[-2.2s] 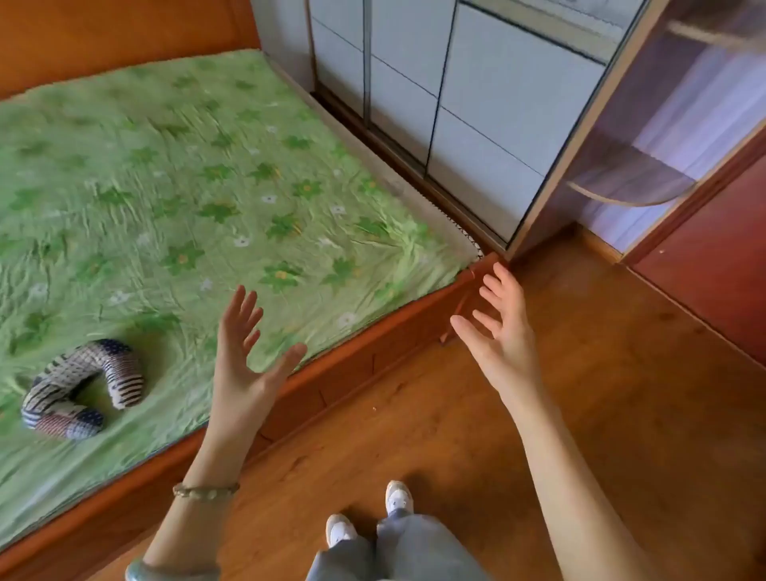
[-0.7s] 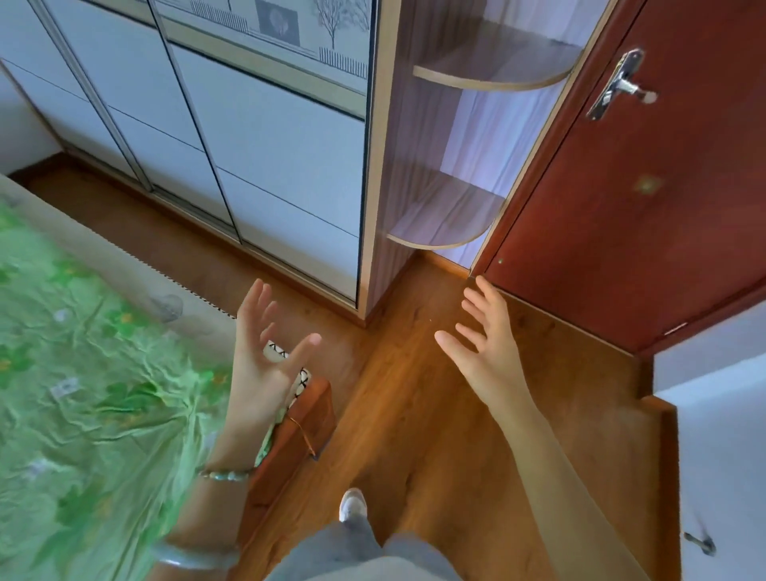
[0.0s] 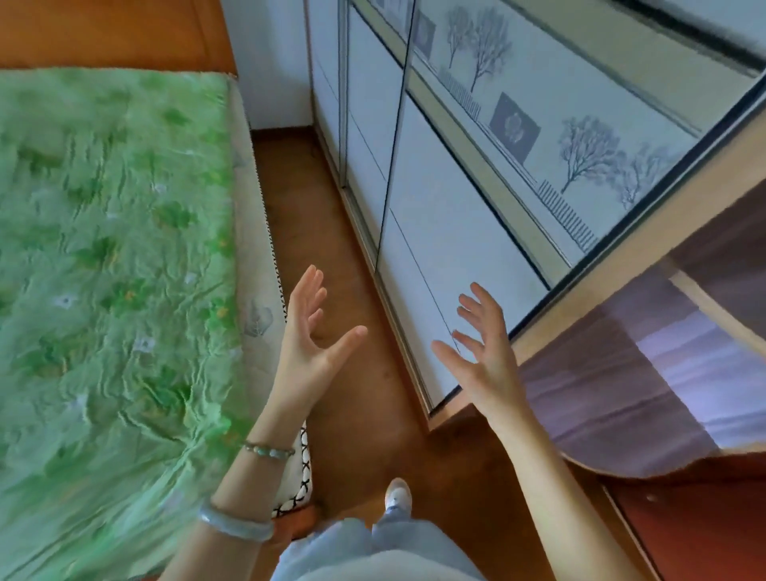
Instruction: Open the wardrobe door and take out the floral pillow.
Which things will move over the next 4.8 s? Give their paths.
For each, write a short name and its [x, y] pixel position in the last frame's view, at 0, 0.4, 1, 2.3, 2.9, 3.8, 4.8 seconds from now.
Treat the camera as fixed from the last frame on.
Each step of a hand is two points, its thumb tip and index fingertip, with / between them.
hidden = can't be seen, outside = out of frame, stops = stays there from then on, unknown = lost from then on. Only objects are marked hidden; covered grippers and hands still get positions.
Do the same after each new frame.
white sliding wardrobe door with tree pattern: [375, 96] [375, 96] [375, 96] [375, 96] [448, 40] outside outside
left hand: [366, 328]/[319, 268] [344, 228]/[293, 187] [297, 87]/[271, 46] [350, 9]/outside [394, 15]/outside outside outside
right hand: [431, 342]/[467, 285] [398, 228]/[418, 179] [343, 78]/[363, 41] [366, 10]/outside outside outside outside

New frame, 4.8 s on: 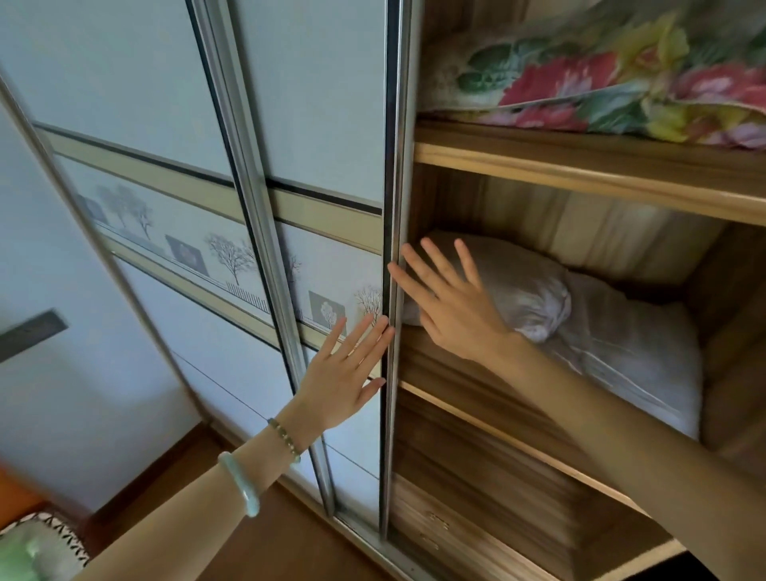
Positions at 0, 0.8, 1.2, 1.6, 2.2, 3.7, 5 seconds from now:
white sliding wardrobe door with tree pattern: [333, 252] [281, 215] [277, 215] [223, 24] stops
floral pillow: [616, 81] [616, 81] [616, 81] [616, 81] [633, 108] [662, 147] [580, 294]
left hand: [385, 372]/[385, 327] [307, 331]/[303, 288] [306, 328]/[301, 285] [331, 296]/[324, 245] [478, 105]/[495, 38] [340, 179]/[380, 133] [382, 231]/[386, 230]
right hand: [420, 304]/[394, 256] [304, 268]/[299, 225] [303, 268]/[298, 227] [344, 248]/[339, 203] [652, 85]/[658, 4] outside [655, 4]/outside

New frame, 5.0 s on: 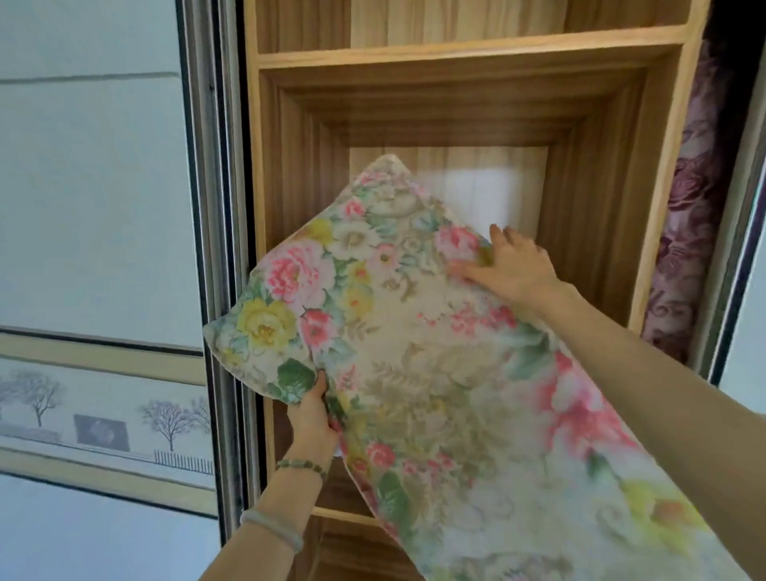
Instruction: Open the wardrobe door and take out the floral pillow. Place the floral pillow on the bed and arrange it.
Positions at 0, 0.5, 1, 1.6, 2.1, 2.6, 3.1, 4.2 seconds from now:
floral pillow: [461, 401] [382, 431] [237, 547] outside outside outside hidden hidden
left hand: [331, 371]/[332, 370] [293, 395]/[300, 395] [109, 518]/[101, 514] outside outside unknown
right hand: [447, 264]/[490, 237] [434, 348]/[449, 322] [314, 431]/[323, 401] [70, 487]/[78, 479] outside outside unknown

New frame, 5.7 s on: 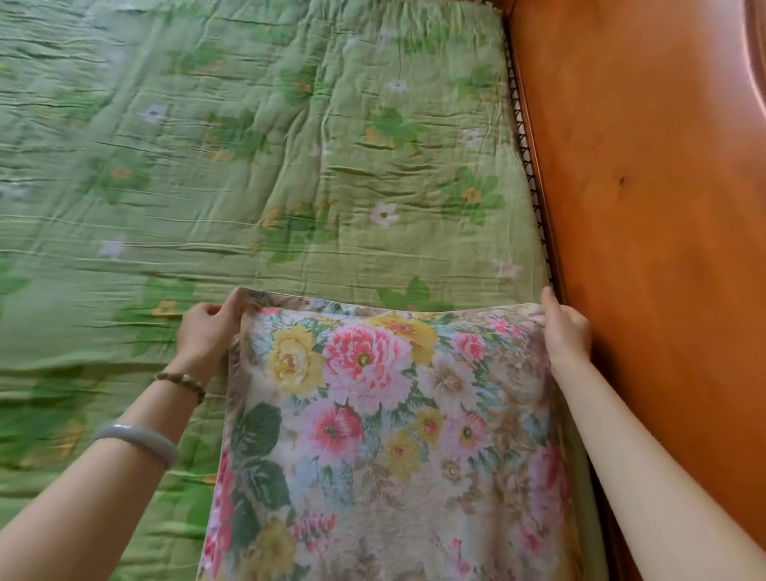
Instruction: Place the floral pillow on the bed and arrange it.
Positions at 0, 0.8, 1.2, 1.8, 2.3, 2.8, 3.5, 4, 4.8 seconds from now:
floral pillow: [393, 515] [393, 550] [392, 520] [388, 516] [390, 530] [387, 539] outside outside outside
left hand: [242, 288]/[237, 324] [236, 351]/[219, 347] [337, 307]/[336, 303] [323, 293]/[308, 281] [234, 408]/[234, 424] [207, 409]/[211, 424] [172, 571]/outside outside outside
right hand: [541, 290]/[532, 313] [552, 366]/[561, 355] [438, 326]/[446, 318] [447, 301]/[461, 296] [540, 385]/[538, 396] [552, 399]/[547, 407] [582, 580]/outside outside outside

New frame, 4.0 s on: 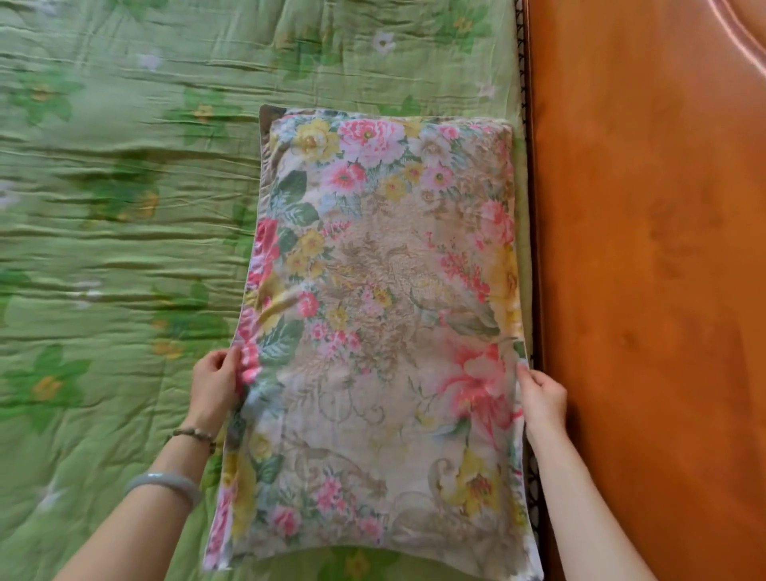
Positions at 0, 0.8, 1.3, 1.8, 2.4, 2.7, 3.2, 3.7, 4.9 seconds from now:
floral pillow: [385, 314] [383, 316] [380, 314] [380, 310] [383, 317] [379, 319] [380, 316] [380, 325] [386, 297]
left hand: [242, 346]/[249, 364] [230, 444]/[224, 469] [229, 522]/[238, 530] [232, 573]/[235, 558] [292, 545]/[289, 525] [278, 570]/[270, 558] [230, 567]/[211, 562] [360, 484]/[355, 434] [371, 309]/[355, 260]
right hand: [517, 364]/[510, 380] [517, 435]/[524, 466] [508, 509]/[500, 522] [497, 580]/[499, 573] [399, 561]/[402, 551] [414, 568]/[416, 561] [503, 560]/[512, 555] [390, 478]/[404, 430] [402, 297]/[414, 255]

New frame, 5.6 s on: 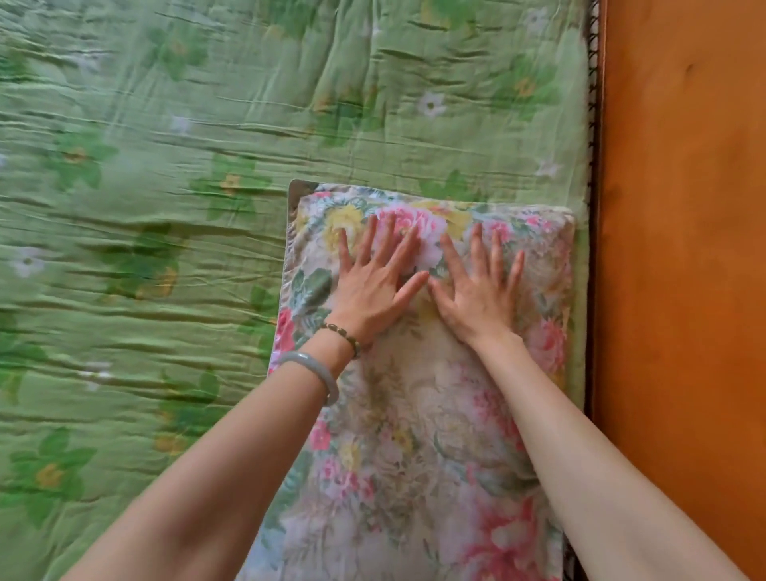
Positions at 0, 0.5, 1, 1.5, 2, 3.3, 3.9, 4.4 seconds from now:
floral pillow: [419, 401] [419, 394] [415, 397] [418, 408] [413, 428] [404, 445] [400, 482] [399, 453]
left hand: [425, 272]/[412, 224] [413, 240]/[416, 200] [330, 253]/[306, 217] [365, 351]/[343, 310] [367, 391]/[356, 340] [340, 528]/[332, 471] outside/[314, 515] outside/[283, 541]
right hand: [429, 278]/[444, 234] [403, 227]/[404, 195] [525, 236]/[554, 209] [457, 348]/[468, 305] [432, 384]/[449, 337] [420, 523]/[426, 471] outside/[411, 532] outside/[461, 560]

